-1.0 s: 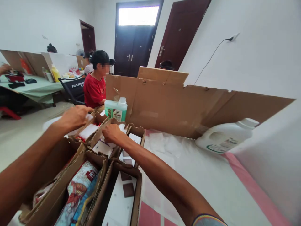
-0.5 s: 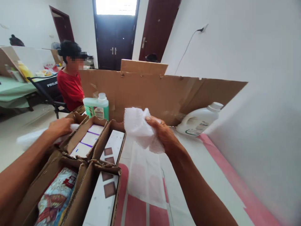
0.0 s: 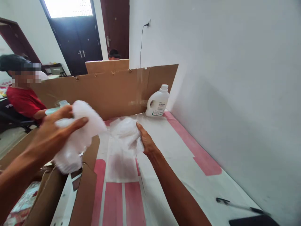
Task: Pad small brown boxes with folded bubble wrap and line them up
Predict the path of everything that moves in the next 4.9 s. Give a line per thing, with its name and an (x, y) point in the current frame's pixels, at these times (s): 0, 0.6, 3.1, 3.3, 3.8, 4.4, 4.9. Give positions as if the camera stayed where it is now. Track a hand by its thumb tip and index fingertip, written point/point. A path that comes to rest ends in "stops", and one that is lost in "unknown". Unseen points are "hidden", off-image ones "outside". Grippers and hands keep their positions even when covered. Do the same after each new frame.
small brown box with white carton: (78, 198) hidden (95, 213) (119, 177) (115, 151) (114, 152) (116, 157)
bunch of bubble wrap pieces: (126, 133) (141, 117) (129, 120) stops
bunch of bubble wrap pieces: (79, 134) (130, 119) (121, 136) (121, 136) (121, 136) hidden hidden
clear bubble wrap sheet: hidden hidden (138, 131) (138, 131) (138, 131) (141, 119) (166, 171)
left hand: (97, 115)/(92, 111) (132, 110)/(128, 109) unknown
right hand: (137, 121)/(131, 126) (138, 118)/(138, 119) (137, 192)/(130, 192) (152, 179)/(144, 178) (143, 143)/(141, 139) (149, 125)/(146, 129) (185, 177)/(182, 187)

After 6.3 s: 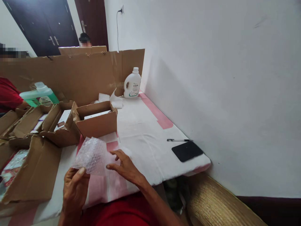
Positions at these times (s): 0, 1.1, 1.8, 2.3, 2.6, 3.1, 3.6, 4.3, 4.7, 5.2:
clear bubble wrap sheet: (93, 156) (105, 166) (103, 164) (105, 156) (104, 150) (106, 166) (112, 167) (106, 168) (110, 169) (108, 185)
left hand: (84, 166)/(83, 168) (89, 165)/(90, 161) (84, 161)/(83, 161) (91, 154)/(91, 154) (83, 171)/(85, 170) (98, 178)/(100, 172) (103, 165)/(100, 153) (86, 169)/(79, 157) (96, 204)/(89, 176) (66, 213)/(75, 196)
right hand: (106, 169)/(109, 153) (121, 156)/(119, 153) (120, 149)/(119, 153) (125, 140)/(121, 144) (130, 157)/(125, 159) (114, 170)/(114, 165) (99, 166)/(104, 149) (120, 157)/(128, 141) (132, 190)/(131, 161) (144, 188)/(136, 173)

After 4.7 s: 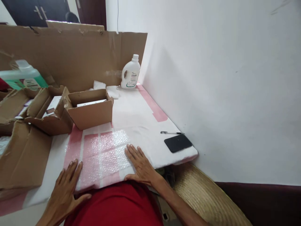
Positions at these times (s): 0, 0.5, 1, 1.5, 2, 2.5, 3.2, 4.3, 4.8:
clear bubble wrap sheet: (103, 158) (101, 172) (98, 167) (97, 154) (95, 155) (94, 156) (96, 154) (116, 144) (118, 148)
left hand: (88, 189)/(81, 164) (58, 197)/(67, 183) (59, 188)/(66, 178) (66, 167)/(64, 168) (65, 168)/(58, 160) (94, 163)/(91, 148) (68, 183)/(73, 175) (112, 163)/(118, 153) (113, 172)/(116, 158)
right hand: (124, 176)/(124, 150) (136, 174)/(129, 161) (135, 157)/(131, 156) (129, 143)/(133, 150) (124, 143)/(126, 141) (87, 171)/(94, 147) (118, 145)/(125, 131) (117, 146)/(120, 154) (117, 145)/(122, 143)

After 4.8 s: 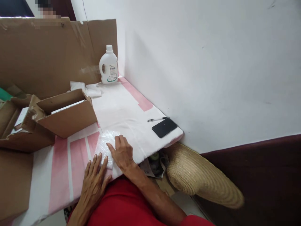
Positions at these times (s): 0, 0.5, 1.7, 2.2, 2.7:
clear bubble wrap sheet: (107, 148) (107, 148) (117, 140) (112, 139) (90, 113)
left hand: (106, 173)/(107, 160) (106, 172)/(109, 160) (118, 154)/(119, 141) (114, 151)/(117, 142) (76, 122)/(83, 112)
right hand: (105, 146)/(110, 142) (110, 150)/(110, 133) (122, 139)/(123, 141) (111, 143)/(111, 133) (122, 122)/(119, 126)

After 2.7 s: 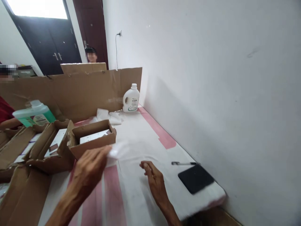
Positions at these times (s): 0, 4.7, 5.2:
left hand: (103, 158)/(111, 149) (61, 193)/(53, 189) (69, 172)/(51, 174)

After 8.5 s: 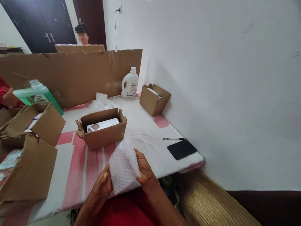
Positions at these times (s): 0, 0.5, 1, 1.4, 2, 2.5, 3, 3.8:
clear bubble wrap sheet: (124, 166) (102, 166) (98, 169) (93, 176) (101, 179) (91, 180) (94, 171) (103, 178)
left hand: (107, 170)/(115, 163) (94, 169)/(90, 175) (86, 177)/(83, 170) (74, 173)/(73, 171) (76, 179)/(72, 177) (67, 184)/(57, 175) (73, 184)/(73, 181) (74, 194)/(82, 189)
right hand: (127, 144)/(121, 146) (133, 151)/(133, 147) (112, 165)/(112, 167) (112, 167)/(117, 167) (107, 177)/(111, 164) (101, 174)/(102, 169) (113, 154)/(114, 156) (117, 168)/(116, 163)

